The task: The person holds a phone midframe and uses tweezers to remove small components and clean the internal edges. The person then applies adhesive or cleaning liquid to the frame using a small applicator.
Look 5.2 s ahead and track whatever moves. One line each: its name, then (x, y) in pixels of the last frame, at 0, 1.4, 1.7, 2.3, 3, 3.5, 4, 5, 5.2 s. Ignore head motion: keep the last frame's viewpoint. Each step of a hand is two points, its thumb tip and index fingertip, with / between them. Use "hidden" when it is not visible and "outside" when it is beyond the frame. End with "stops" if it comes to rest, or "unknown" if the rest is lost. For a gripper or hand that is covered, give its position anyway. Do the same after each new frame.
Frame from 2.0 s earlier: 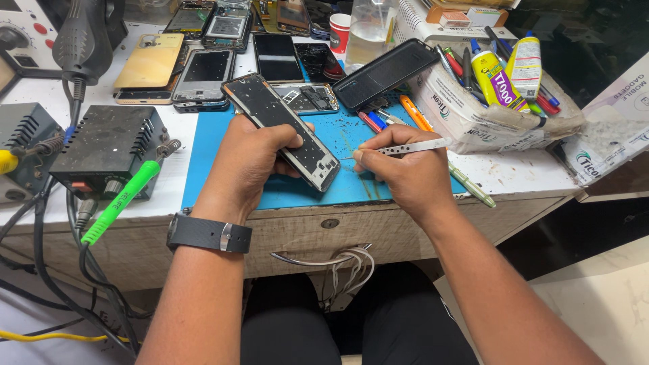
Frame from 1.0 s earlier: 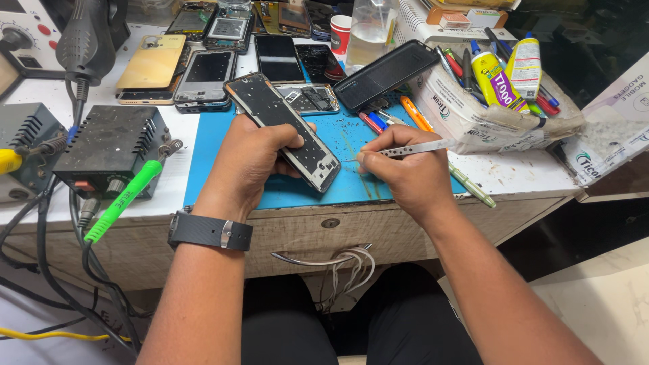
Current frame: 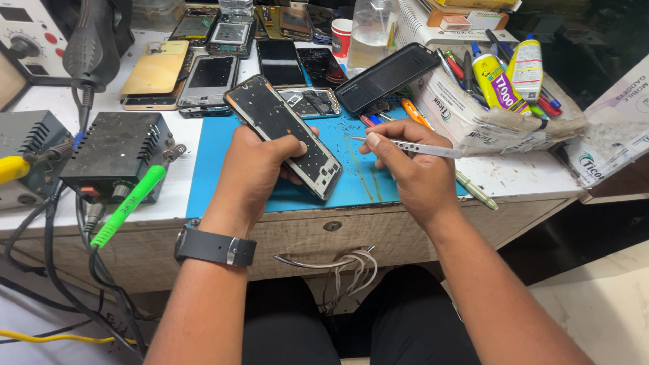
black and silver phone midframe: (284, 135) (311, 145) (311, 145) (311, 148) (299, 141) (292, 141) stops
perforated metal tweezers: (406, 146) (389, 146) (447, 301) (432, 233) (415, 153) (410, 170) stops
left hand: (299, 145)/(312, 135) (324, 144)/(319, 141) (312, 133)/(310, 138) (310, 134)/(289, 119) (299, 143)/(242, 90) (293, 140)/(237, 98) (294, 140)/(240, 101) stops
right hand: (372, 138)/(368, 139) (355, 142)/(347, 136) (418, 275)/(389, 261) (352, 339)/(352, 338) (381, 153)/(382, 151) (375, 169)/(385, 175) stops

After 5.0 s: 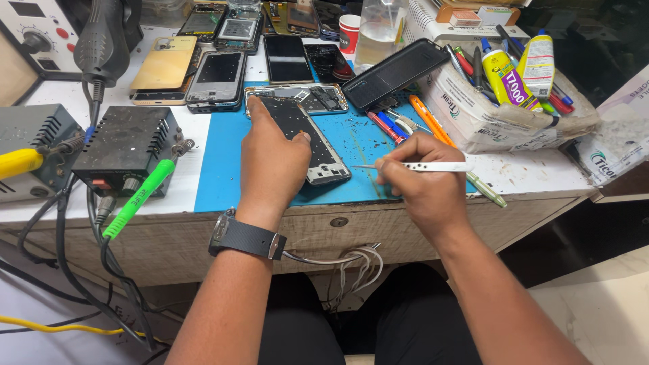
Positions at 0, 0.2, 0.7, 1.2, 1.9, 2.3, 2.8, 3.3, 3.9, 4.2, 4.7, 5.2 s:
perforated metal tweezers: (414, 166) (414, 170) (408, 172) stops

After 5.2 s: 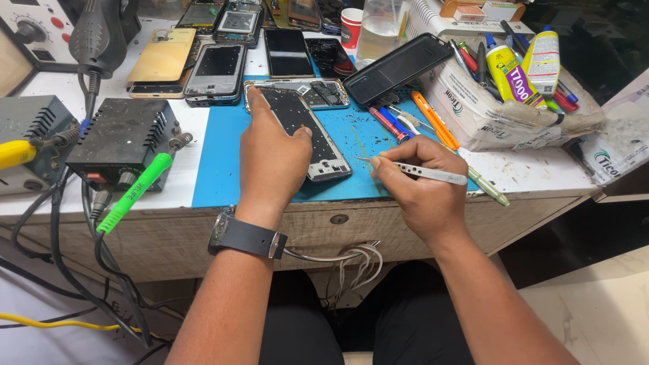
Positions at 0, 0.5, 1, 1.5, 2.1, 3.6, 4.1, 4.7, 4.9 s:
black and silver phone midframe: (301, 134) (301, 133) (301, 133) (304, 128) (304, 128) (307, 121) stops
perforated metal tweezers: (414, 170) (411, 171) (412, 154) (417, 174) stops
left hand: (303, 132)/(250, 90) (303, 131)/(249, 89) (303, 131)/(250, 90) (303, 129)/(247, 72) (303, 129)/(247, 73) (310, 127)/(254, 52) stops
right hand: (379, 161)/(382, 164) (374, 163)/(381, 164) (380, 145)/(388, 140) (382, 172)/(386, 169) stops

